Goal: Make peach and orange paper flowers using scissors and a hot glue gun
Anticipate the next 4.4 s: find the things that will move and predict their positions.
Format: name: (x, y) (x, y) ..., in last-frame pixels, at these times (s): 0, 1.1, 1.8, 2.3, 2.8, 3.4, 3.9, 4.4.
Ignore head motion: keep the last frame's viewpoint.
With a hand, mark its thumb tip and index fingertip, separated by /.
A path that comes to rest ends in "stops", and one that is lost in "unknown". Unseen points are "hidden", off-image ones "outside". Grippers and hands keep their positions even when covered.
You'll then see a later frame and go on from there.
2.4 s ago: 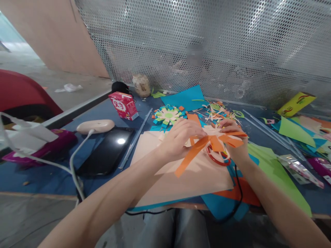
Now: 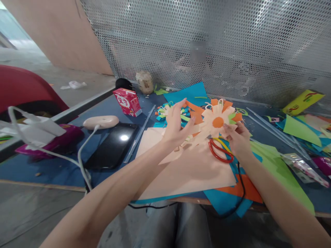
peach and orange paper flower: (217, 123) (214, 125) (214, 125) (215, 134) (214, 133) (214, 140) (209, 129) (189, 103)
left hand: (194, 118)/(189, 101) (202, 120)/(202, 113) (203, 123)/(202, 115) (205, 143)/(209, 118) (207, 140)/(212, 121) (181, 110)/(190, 101) (201, 128)/(198, 114) (182, 106)/(176, 103)

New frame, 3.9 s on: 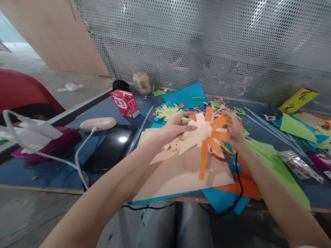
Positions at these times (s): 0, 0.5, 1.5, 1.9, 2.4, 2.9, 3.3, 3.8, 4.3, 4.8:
peach and orange paper flower: (206, 129) (185, 103) (183, 106) (183, 107) (183, 107) (184, 107) (183, 106) (182, 106) stops
yellow hot glue gun: hidden (229, 127) (216, 117) (214, 120) (214, 121) (216, 119) (215, 120) (215, 119) (218, 116) (228, 116)
left hand: (198, 128)/(194, 114) (178, 107)/(173, 103) (175, 108)/(168, 105) (176, 109)/(168, 106) (177, 109)/(169, 105) (178, 109)/(170, 106) (177, 109)/(168, 106) (176, 107)/(168, 106) (175, 107)/(167, 105) (175, 108)/(168, 108)
right hand: (218, 127)/(219, 118) (224, 130)/(234, 133) (218, 128)/(222, 125) (214, 131)/(215, 122) (213, 131)/(215, 121) (215, 129)/(220, 118) (213, 130)/(217, 120) (214, 129)/(217, 118) (216, 125)/(223, 120) (227, 118)/(228, 122)

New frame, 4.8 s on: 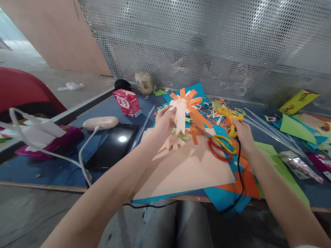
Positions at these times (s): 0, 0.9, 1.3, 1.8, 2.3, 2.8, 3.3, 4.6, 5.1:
peach and orange paper flower: (183, 105) (199, 118) (209, 131) (213, 125) (210, 130) (214, 133) (217, 132) (215, 133) (213, 132)
yellow hot glue gun: (230, 116) (220, 123) stops
left hand: (177, 107)/(170, 108) (190, 118)/(189, 114) (201, 130)/(200, 128) (175, 100)/(175, 104) (199, 128)/(205, 116) (204, 138)/(209, 122) (203, 138)/(210, 129) (202, 133)/(212, 129) (200, 129)/(209, 122)
right hand: (228, 118)/(229, 123) (225, 124)/(228, 126) (217, 136)/(221, 119) (220, 127)/(223, 129) (216, 132)/(219, 133) (221, 136)/(218, 133) (223, 137)/(219, 133) (219, 136)/(219, 133) (219, 134)/(219, 134)

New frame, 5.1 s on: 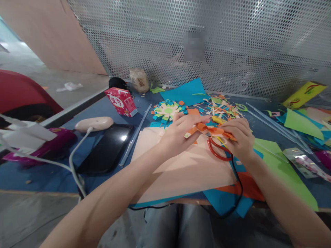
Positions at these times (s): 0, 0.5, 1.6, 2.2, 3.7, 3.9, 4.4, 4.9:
peach and orange paper flower: (212, 131) (212, 131) (207, 136) (209, 135) (217, 141) (218, 141) (217, 139) (209, 129)
left hand: (198, 128)/(208, 120) (200, 130)/(207, 120) (199, 119)/(196, 114) (202, 122)/(200, 114) (202, 140)/(204, 141) (203, 140)/(207, 139) (206, 138)/(213, 132) (202, 132)/(204, 116)
right hand: (219, 133)/(219, 132) (219, 133)/(219, 133) (215, 132)/(218, 130) (217, 132)/(218, 130) (229, 143)/(221, 141) (228, 142)/(221, 142) (227, 143)/(221, 142) (221, 136)/(221, 133)

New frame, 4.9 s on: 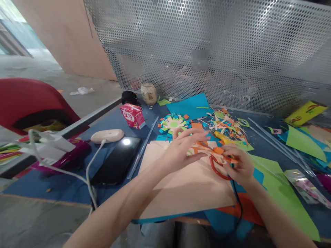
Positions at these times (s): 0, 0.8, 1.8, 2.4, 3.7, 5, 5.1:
peach and orange paper flower: (211, 151) (213, 152) (209, 156) (215, 149) (225, 143) (214, 147) (216, 146)
left hand: (205, 153)/(207, 139) (199, 137)/(198, 138) (202, 144)/(198, 142) (190, 128)/(191, 137) (187, 123)/(187, 129) (197, 152)/(200, 144) (196, 152)/(200, 144)
right hand: (222, 157)/(223, 155) (217, 147)/(219, 141) (213, 149)/(215, 146) (221, 164)/(218, 169) (232, 138)/(233, 133) (225, 144)/(230, 130) (227, 143)/(232, 130)

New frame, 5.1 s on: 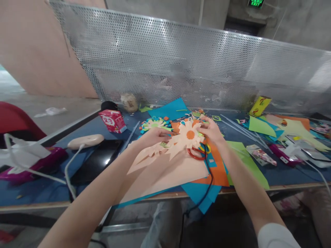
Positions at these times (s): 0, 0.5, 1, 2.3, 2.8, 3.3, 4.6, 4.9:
peach and orange paper flower: (190, 134) (200, 128) (204, 116) (171, 119) (171, 120) (169, 118) (182, 129) (181, 128)
left hand: (172, 140)/(175, 135) (169, 138)/(171, 135) outside (168, 124)/(162, 123) (168, 124)/(163, 122) (167, 124)/(163, 122) (174, 127)/(172, 127) (172, 127)/(170, 124)
right hand: (196, 129)/(200, 120) (208, 121)/(213, 115) (212, 109)/(216, 105) (226, 202)/(225, 202) unknown

